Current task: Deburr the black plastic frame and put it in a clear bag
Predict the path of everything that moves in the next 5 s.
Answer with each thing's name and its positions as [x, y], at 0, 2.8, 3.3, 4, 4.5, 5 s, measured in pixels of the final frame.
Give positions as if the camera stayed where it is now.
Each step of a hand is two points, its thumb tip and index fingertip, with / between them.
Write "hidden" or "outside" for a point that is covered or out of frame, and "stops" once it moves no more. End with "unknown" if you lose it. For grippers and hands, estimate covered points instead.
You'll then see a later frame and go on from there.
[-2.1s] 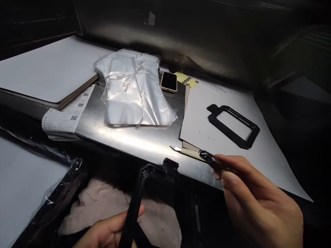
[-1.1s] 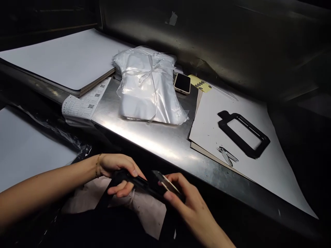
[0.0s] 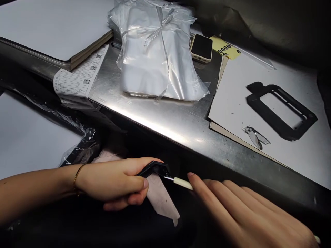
black plastic frame: [153, 196] [158, 198] [156, 198] [157, 196] [149, 179] [146, 175]
cream craft knife: [189, 185] hidden hidden [220, 136] [238, 147] [238, 147]
left hand: [149, 182]/[162, 163] [146, 186]/[156, 164] [145, 184]/[155, 163] [142, 181]/[153, 161] [142, 180]/[153, 179] [142, 178]/[156, 176]

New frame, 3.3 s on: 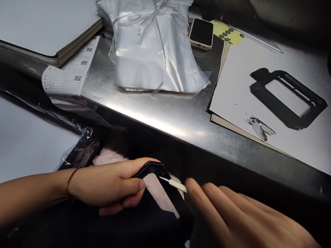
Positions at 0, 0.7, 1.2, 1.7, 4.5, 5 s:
black plastic frame: [156, 196] [157, 195] [148, 177] [145, 174] [155, 193] [156, 192]
cream craft knife: hidden [221, 129] [242, 141] [242, 141] hidden [243, 140]
left hand: [144, 183]/[154, 161] [140, 180]/[152, 159] [140, 179]/[152, 177] [141, 177]/[155, 174] [139, 179]/[150, 158] [140, 180]/[151, 160]

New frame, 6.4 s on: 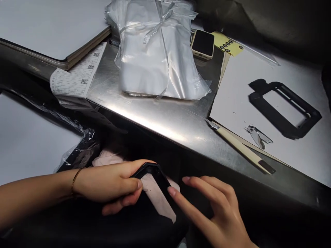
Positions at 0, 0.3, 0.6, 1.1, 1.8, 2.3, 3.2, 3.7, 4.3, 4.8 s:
black plastic frame: [155, 193] [152, 188] [155, 190] [152, 186] [153, 186] [131, 166] [90, 147] [98, 157] [105, 167] [137, 178]
clear plastic bag: hidden hidden hidden hidden hidden hidden [119, 52] [136, 123] [146, 165] [132, 182]
left hand: [141, 183]/[153, 167] [144, 184]/[152, 186] [144, 183]/[153, 181] [142, 181]/[153, 172] [137, 170]/[141, 172] [114, 160]/[113, 162] [95, 143]/[105, 138] unknown
right hand: [185, 199]/[169, 188] [154, 193]/[150, 177] [160, 191]/[155, 183] [160, 186]/[153, 181] [169, 211]/[161, 208] [165, 172]/[157, 161] [103, 74]/[109, 87] unknown

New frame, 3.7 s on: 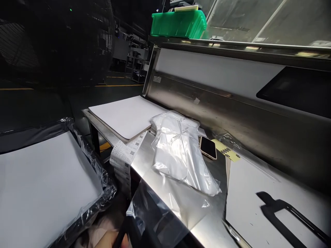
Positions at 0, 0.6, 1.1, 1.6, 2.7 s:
black plastic frame: [123, 226] [121, 243] outside outside outside
clear plastic bag: [167, 204] outside outside outside outside

